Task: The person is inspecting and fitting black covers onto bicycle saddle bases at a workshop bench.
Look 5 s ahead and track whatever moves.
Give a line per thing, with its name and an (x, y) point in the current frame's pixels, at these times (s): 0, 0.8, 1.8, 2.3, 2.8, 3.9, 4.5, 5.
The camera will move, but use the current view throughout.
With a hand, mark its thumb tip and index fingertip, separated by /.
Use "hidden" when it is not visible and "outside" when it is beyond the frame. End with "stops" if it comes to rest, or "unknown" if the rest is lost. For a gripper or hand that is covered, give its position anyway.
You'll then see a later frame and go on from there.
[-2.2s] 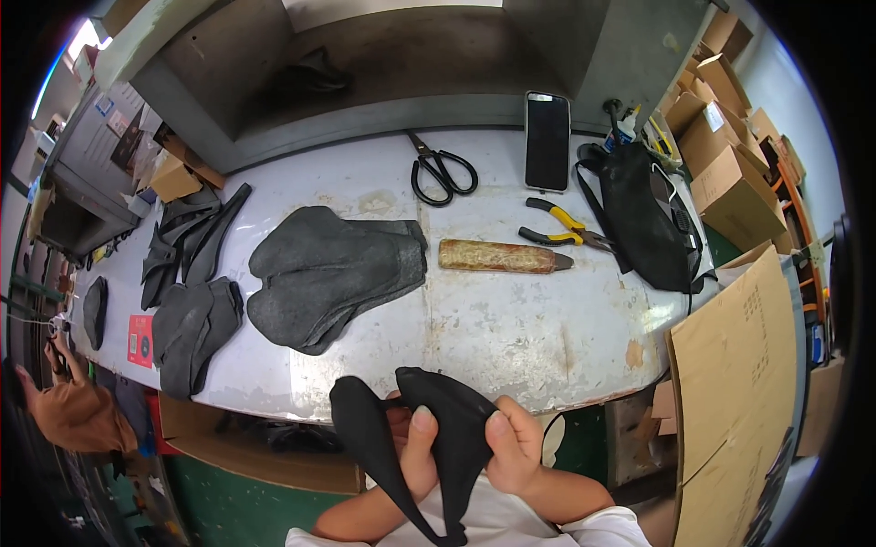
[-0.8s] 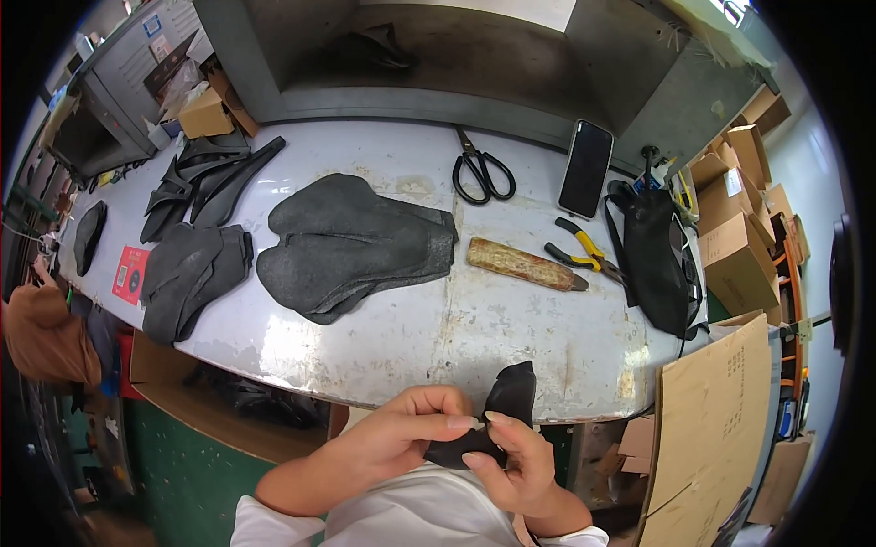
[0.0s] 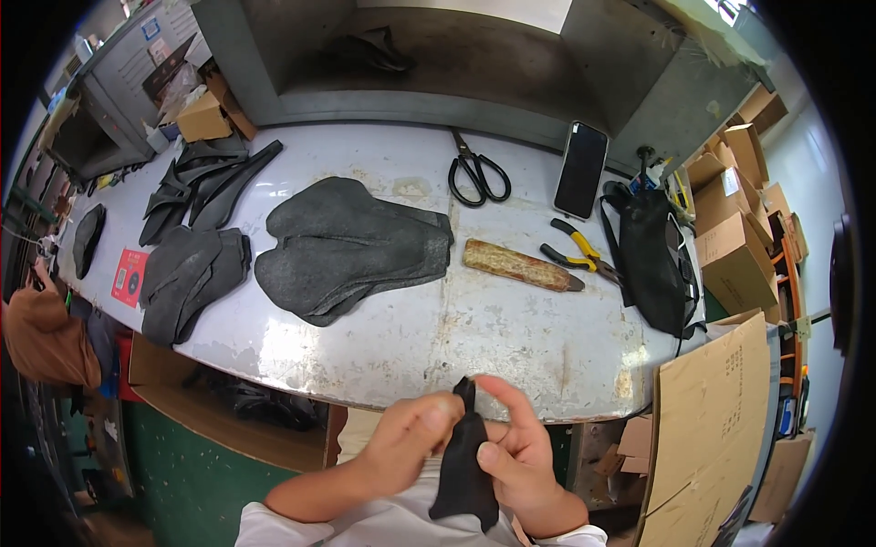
black covered saddle pad: (465, 462) (478, 436) (478, 430) (372, 327) (259, 432) hidden hidden hidden
dark gray split saddle base: hidden hidden hidden hidden hidden (740, 510) (746, 512) (764, 482)
left hand: (443, 416)/(445, 437) (453, 412)/(447, 435) (424, 395)/(456, 436) (336, 371)/(383, 400) (391, 394)/(410, 420) (581, 443)/(567, 449) (652, 487)/(661, 463) (650, 502)/(674, 480)
right hand: (482, 449)/(476, 385) (494, 433)/(512, 359) (617, 391)/(547, 344) (421, 478)/(427, 414) (389, 496)/(385, 466) (706, 530)/(708, 529) (737, 520)/(731, 519) (743, 494)/(736, 498)

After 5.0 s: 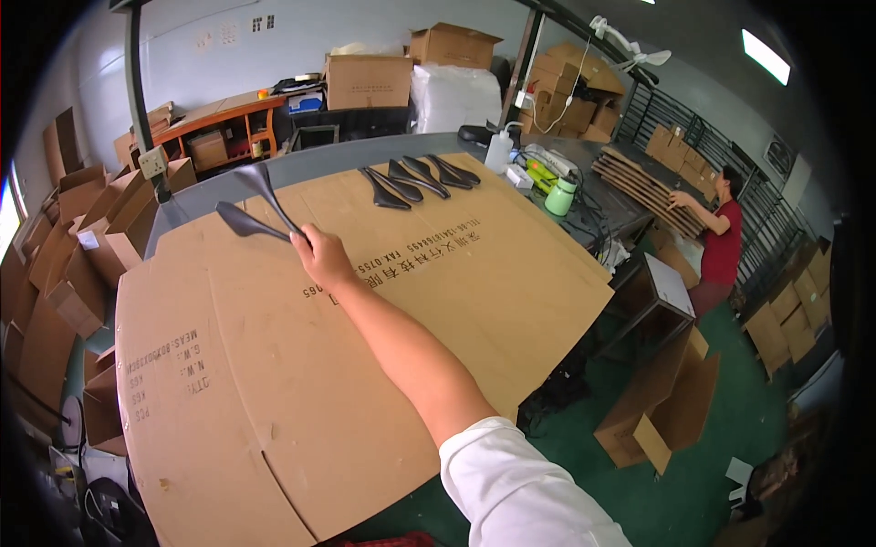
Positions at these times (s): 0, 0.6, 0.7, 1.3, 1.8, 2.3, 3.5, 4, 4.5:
right hand: (295, 234)/(305, 240) outside outside unknown

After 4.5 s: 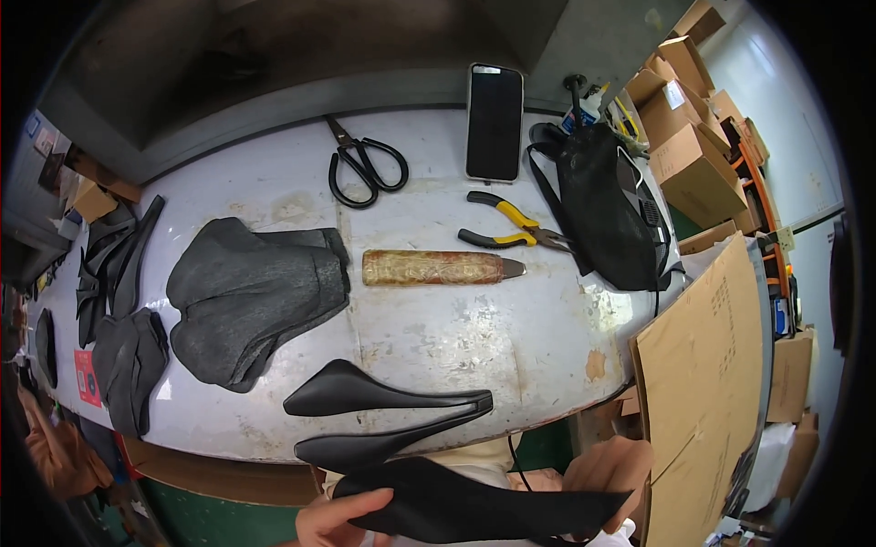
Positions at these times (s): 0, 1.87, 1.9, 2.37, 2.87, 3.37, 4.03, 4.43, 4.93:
dark gray split saddle base: (363, 410) hidden hidden hidden (451, 446) (460, 466) (562, 435) (577, 472) (579, 470)
black saddle cover: (465, 506) (382, 419) (385, 415) (389, 443) (408, 521) (402, 464) (551, 462) (557, 490) (561, 494)
left hand: outside/(392, 507) (322, 454)/(259, 399) (322, 453)/(257, 403) (295, 452)/(297, 422) outside (289, 461)/(276, 455) (389, 491)/(404, 477) (410, 511)/(421, 496) (416, 515)/(423, 500)
right hand: (615, 528)/(606, 519) (483, 406)/(495, 401) (485, 406)/(496, 397) (503, 431)/(484, 416) (459, 487)/(448, 427) (538, 497)/(526, 468) (467, 470)/(467, 448) (448, 494)/(460, 487) (471, 514)/(463, 509)

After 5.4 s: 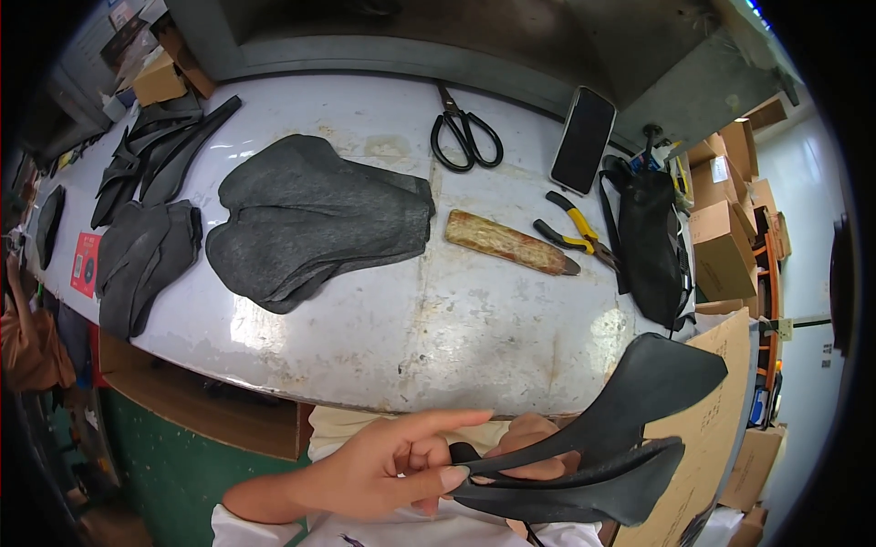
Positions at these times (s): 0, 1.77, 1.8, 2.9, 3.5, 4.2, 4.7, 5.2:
dark gray split saddle base: (602, 444) (502, 418) (500, 418) (481, 455) (471, 485) (462, 490) (473, 501) (475, 415)
black saddle cover: (575, 479) (530, 404) (529, 403) (488, 493) hidden hidden hidden (479, 381)
left hand: (461, 477)/(482, 442) (461, 403)/(433, 327) (460, 403)/(432, 328) (448, 455)/(464, 382) (461, 488)/(509, 415) (459, 491)/(483, 450) (461, 497)/(487, 471) (442, 452)/(427, 351)
right hand: (497, 490)/(489, 473) (456, 467)/(477, 409) (458, 464)/(479, 405) (494, 454)/(513, 438) (472, 486)/(480, 479) (465, 509)/(491, 483) (466, 516)/(493, 483) (570, 437)/(545, 420)

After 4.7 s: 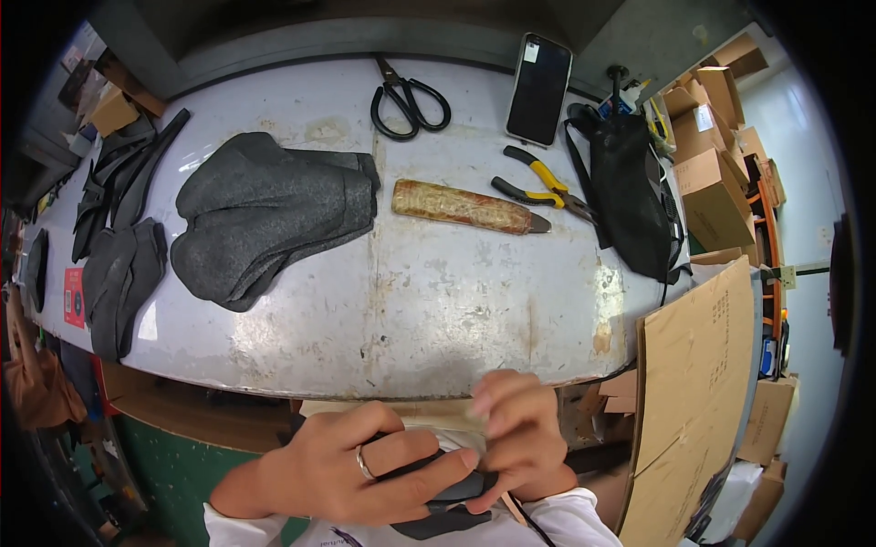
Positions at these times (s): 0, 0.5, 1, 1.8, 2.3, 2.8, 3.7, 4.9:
dark gray split saddle base: (445, 492) (440, 398) (479, 408) (467, 435) (442, 462) (436, 469) (453, 486) (476, 466)
black saddle cover: hidden (442, 360) (474, 392) (458, 451) hidden hidden hidden (468, 475)
left hand: (435, 488)/(457, 460) (411, 440)/(369, 333) (426, 451)/(383, 342) (384, 452)/(406, 406) (442, 465)/(469, 411) (432, 467)/(460, 405) (445, 480)/(485, 436) (427, 481)/(462, 433)
right hand: (446, 507)/(470, 471) (555, 417)/(526, 398) (470, 465)/(469, 447) (503, 422)/(495, 409) (479, 440)/(466, 430) (465, 447)/(461, 420) (478, 433)/(476, 431) (484, 416)/(450, 432)

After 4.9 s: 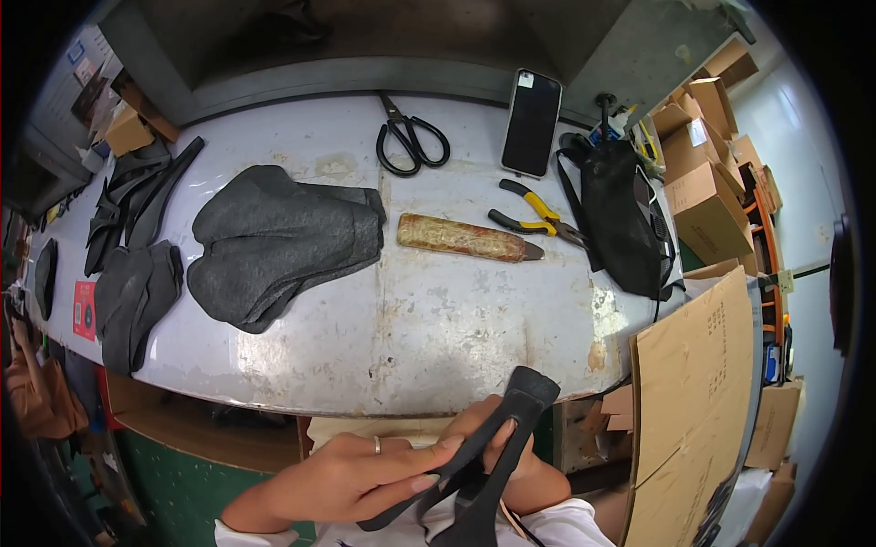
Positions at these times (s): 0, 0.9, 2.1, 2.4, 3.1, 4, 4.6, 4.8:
dark gray split saddle base: (472, 472) (474, 449) (467, 426) (472, 420) (390, 350) (374, 334) (413, 386) (387, 356)
black saddle cover: (465, 481) (470, 473) (475, 405) (494, 385) (392, 343) (377, 320) (421, 358) (426, 343)
left hand: (427, 486)/(458, 440) (425, 476)/(441, 418) (421, 455)/(419, 387) (436, 464)/(436, 396) (368, 398)/(307, 332) (362, 386)/(307, 323) (392, 447)/(332, 379) (376, 403)/(341, 344)
right hand: (479, 426)/(448, 444) (449, 483)/(413, 450) (432, 493)/(410, 410) (452, 450)/(457, 356) (436, 436)/(436, 475) (414, 498)/(417, 418) (459, 466)/(502, 461) (424, 475)/(465, 483)

